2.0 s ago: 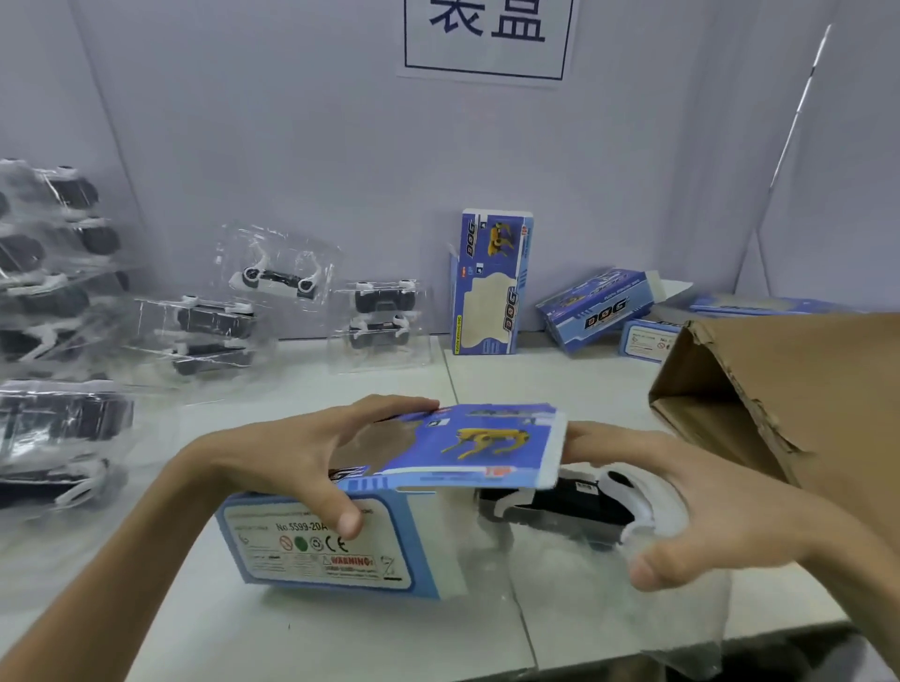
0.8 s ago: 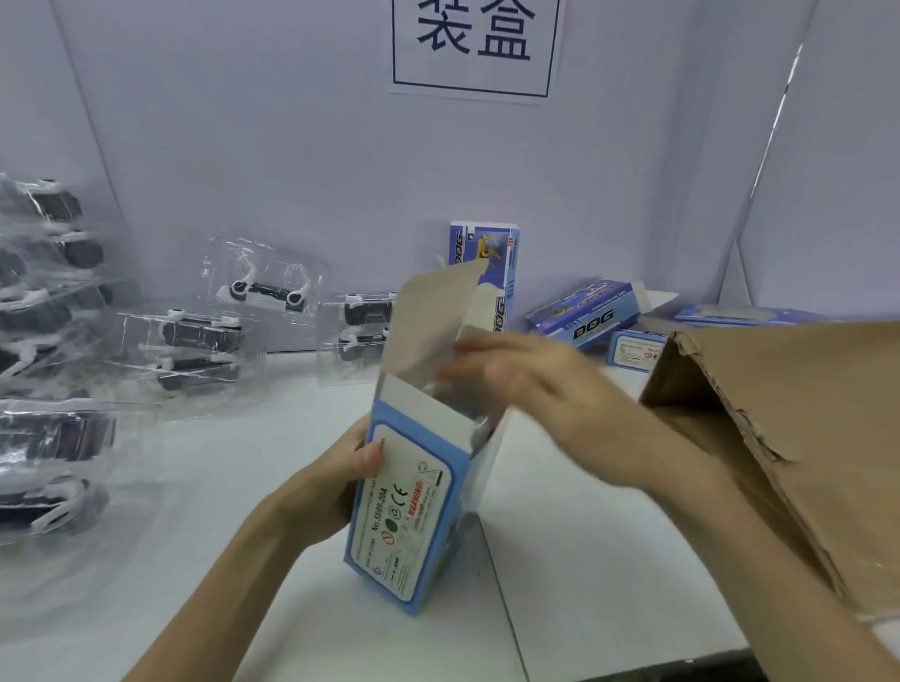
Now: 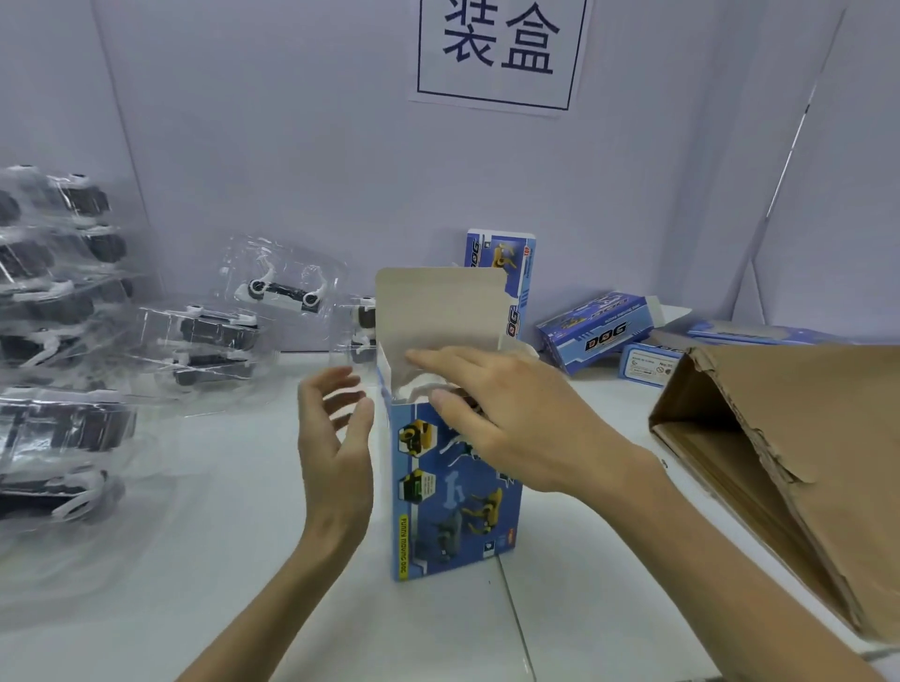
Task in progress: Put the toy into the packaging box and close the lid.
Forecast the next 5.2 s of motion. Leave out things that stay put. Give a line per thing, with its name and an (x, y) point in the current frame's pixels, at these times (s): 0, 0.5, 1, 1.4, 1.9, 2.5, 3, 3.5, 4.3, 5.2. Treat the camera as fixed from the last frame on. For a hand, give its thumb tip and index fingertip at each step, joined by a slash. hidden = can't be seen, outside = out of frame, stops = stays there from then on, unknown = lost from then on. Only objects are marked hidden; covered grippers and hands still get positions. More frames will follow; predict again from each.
blue DOG packaging box: (454, 478) (456, 489) (455, 484) (456, 483) (450, 484) (453, 485) (458, 484) (442, 473) (438, 470) (430, 475)
left hand: (370, 391)/(363, 370) (426, 413)/(431, 368) (423, 406)/(435, 396) (424, 404)/(428, 407) (426, 400)/(431, 412) (424, 393)/(430, 408) (418, 394)/(429, 401) (398, 397)/(417, 389) (378, 417)/(398, 384) (381, 430)/(383, 407)
right hand: (432, 386)/(407, 348) (442, 459)/(420, 402) (487, 369)/(460, 363) (495, 355)/(514, 326) (508, 377)/(512, 338) (508, 364)/(493, 346) (504, 366)/(514, 309) (476, 355)/(489, 382) (428, 387)/(400, 347) (420, 382)/(389, 365)

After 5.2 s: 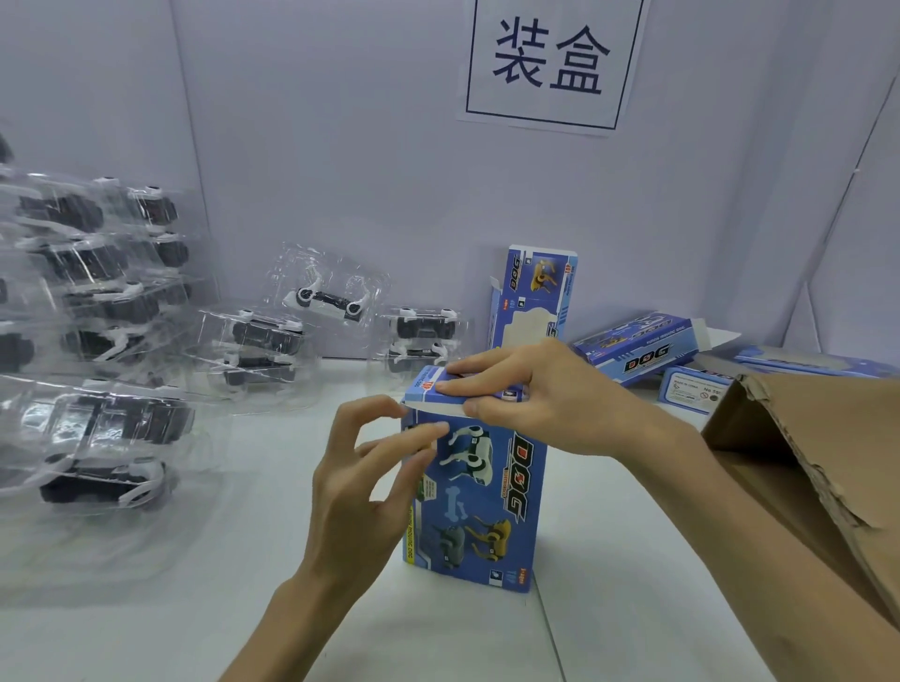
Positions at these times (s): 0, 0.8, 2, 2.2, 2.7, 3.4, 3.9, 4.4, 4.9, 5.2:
blue DOG packaging box: (474, 489) (476, 497) (488, 499) (488, 499) (482, 500) (483, 501) (492, 496) (497, 502) (523, 483) (501, 471)
left hand: (427, 442)/(431, 419) (444, 450)/(429, 389) (503, 440)/(511, 424) (505, 438)/(512, 421) (460, 420)/(464, 388) (467, 418)/(489, 398) (477, 434)/(460, 348) (458, 415)/(480, 413) (499, 574)/(477, 469) (435, 513)/(457, 429)
right hand: (466, 396)/(436, 378) (439, 381)/(439, 402) (532, 446)/(513, 390) (533, 447)/(516, 392) (537, 444)/(517, 396) (534, 439)/(515, 405) (540, 424)/(523, 403) (530, 431)/(516, 400) (587, 410)/(567, 388) (579, 405)/(567, 424)

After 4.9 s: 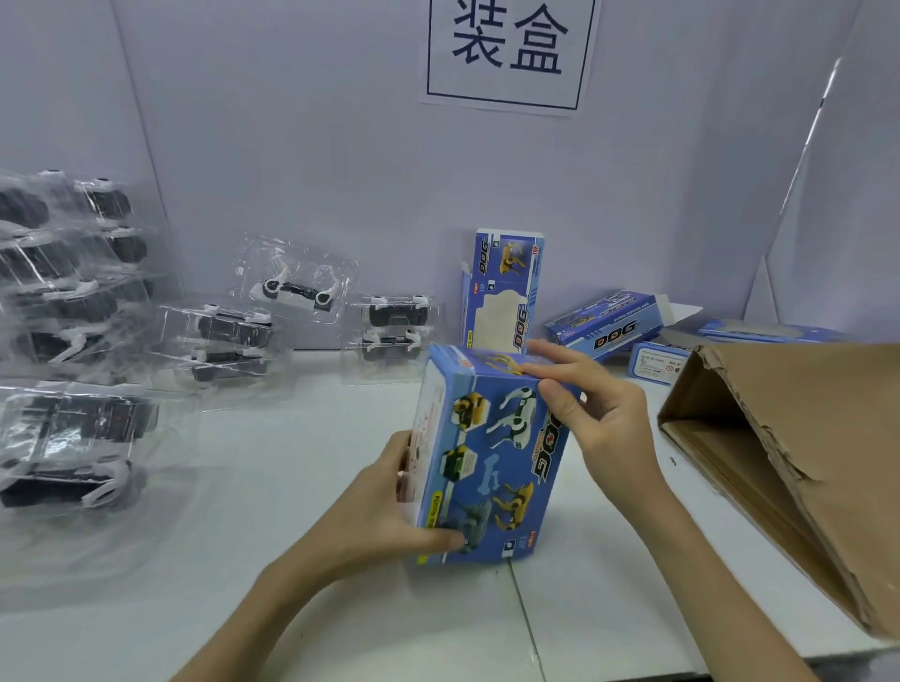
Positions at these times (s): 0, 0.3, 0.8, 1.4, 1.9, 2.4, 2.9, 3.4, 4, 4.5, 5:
blue DOG packaging box: (485, 457) (466, 448) (497, 442) (493, 453) (514, 392) outside hidden hidden hidden hidden hidden
toy robot dog in clear tray: hidden (459, 408) (505, 431) (497, 440) (526, 380) outside hidden hidden hidden hidden hidden
toy robot dog in clear tray: (397, 312) (397, 312) (397, 312) (397, 312) (397, 312) (397, 312) (397, 312) (397, 312) (403, 305) (479, 397) (508, 389)
left hand: (468, 546)/(446, 448) (408, 494)/(424, 411) (393, 485)/(387, 386) (420, 438)/(424, 421) (350, 418)/(379, 383) (367, 430)/(396, 397) (455, 509)/(457, 455) (402, 430)/(394, 400) (399, 428)/(392, 396) (416, 383)/(414, 369) (493, 308)/(465, 289)
right hand: (545, 385)/(526, 364) (541, 381)/(532, 401) (565, 412)/(547, 401) (576, 408)/(568, 362) (592, 403)/(573, 397) (721, 371)/(721, 371) (516, 374)/(505, 380) (404, 325)/(416, 277) (413, 313)/(399, 301) (478, 434)/(459, 394) (509, 431)/(491, 371)

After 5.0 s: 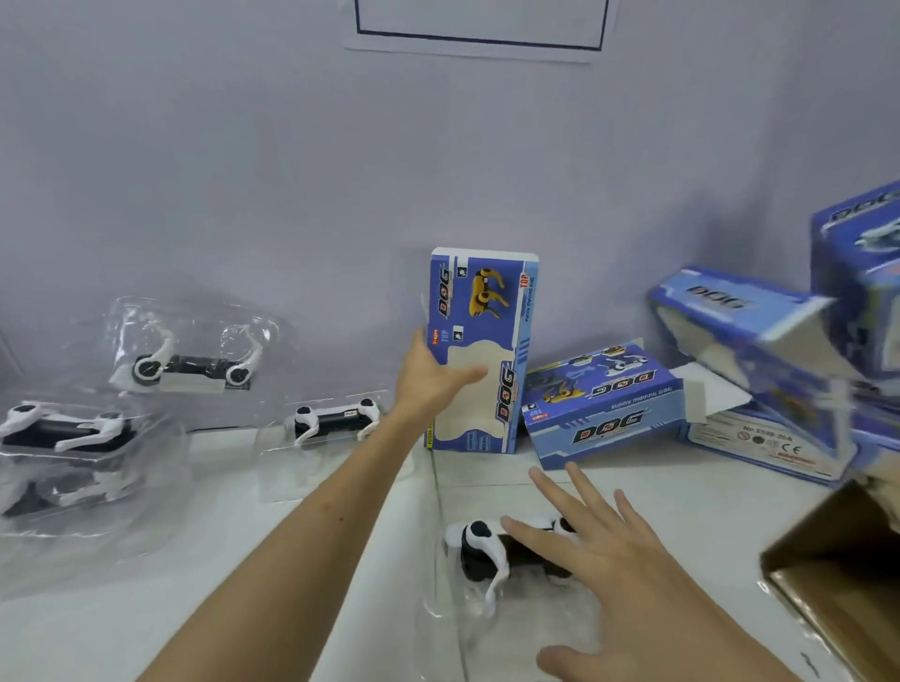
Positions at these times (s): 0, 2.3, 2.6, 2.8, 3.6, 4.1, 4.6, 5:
blue DOG packaging box: (478, 352) outside outside hidden outside hidden outside hidden
toy robot dog in clear tray: (517, 560) hidden hidden hidden outside outside outside hidden
left hand: (485, 366)/(444, 336) outside outside unknown

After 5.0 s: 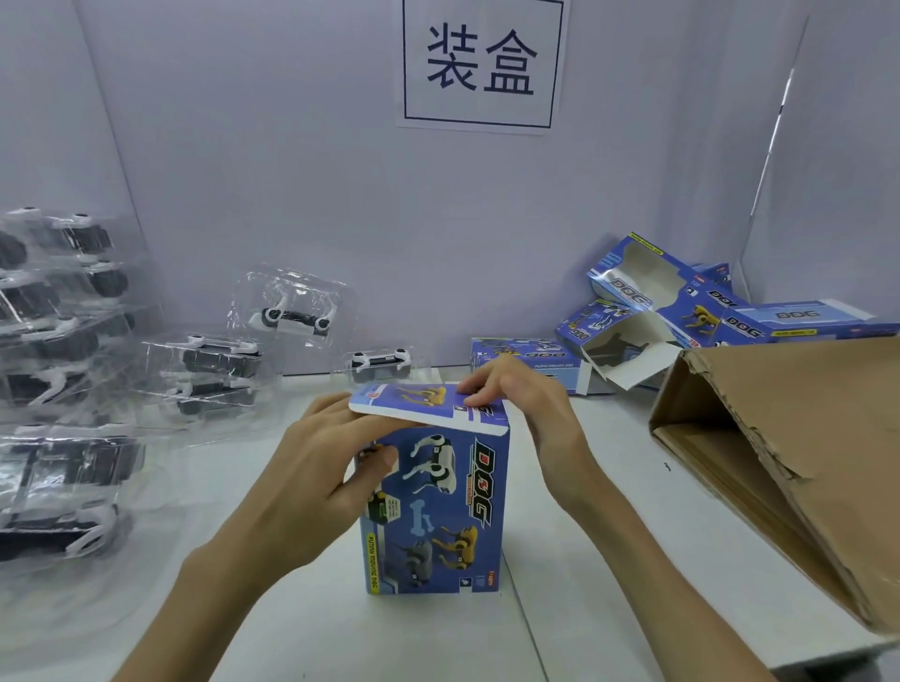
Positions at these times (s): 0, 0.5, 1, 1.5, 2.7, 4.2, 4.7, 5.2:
toy robot dog in clear tray: (70, 463) (70, 463) (70, 463) (70, 463) (70, 463) (70, 463) (70, 463) (235, 401)
left hand: (395, 442)/(423, 416) (376, 453)/(409, 416) (374, 461)/(392, 426) (383, 446)/(405, 420) (414, 430)/(416, 422) (421, 540)/(430, 505) unknown
right hand: (481, 387)/(466, 407) (436, 421)/(402, 386) (437, 420)/(402, 398) (447, 429)/(382, 402) (476, 462)/(458, 425) (627, 448)/(616, 431) (55, 492)/(151, 364) (279, 441)/(275, 395)

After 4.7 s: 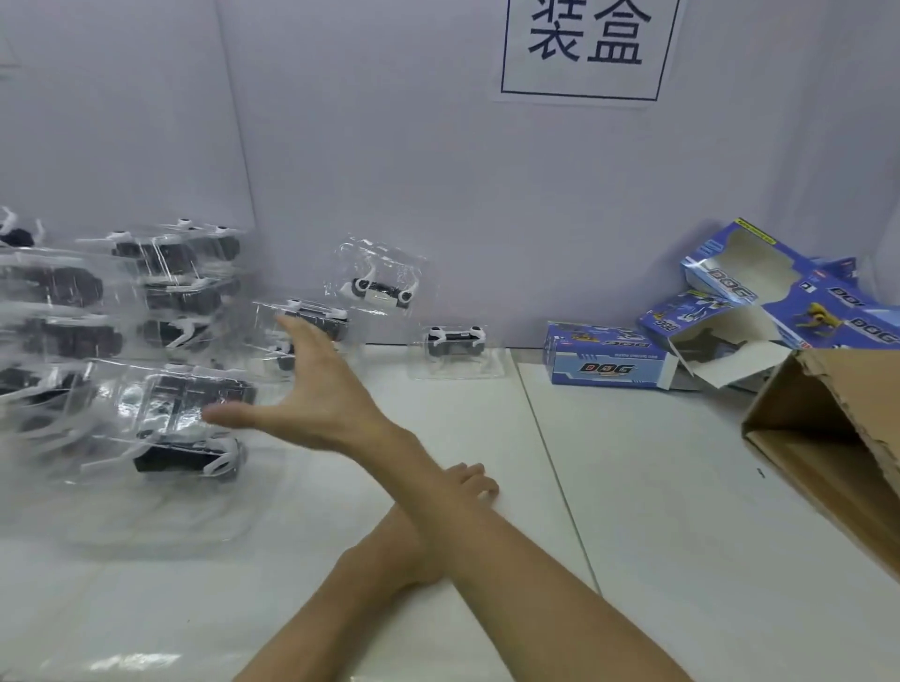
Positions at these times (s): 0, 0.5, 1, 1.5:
toy robot dog in clear tray: (180, 404) (343, 357) (556, 412) (605, 416)
toy robot dog in clear tray: (186, 457) (186, 457) (323, 437) (444, 404)
right hand: (207, 418)/(275, 318) (377, 399)/(374, 356) (597, 447)/(584, 424) (660, 469)/(634, 444)

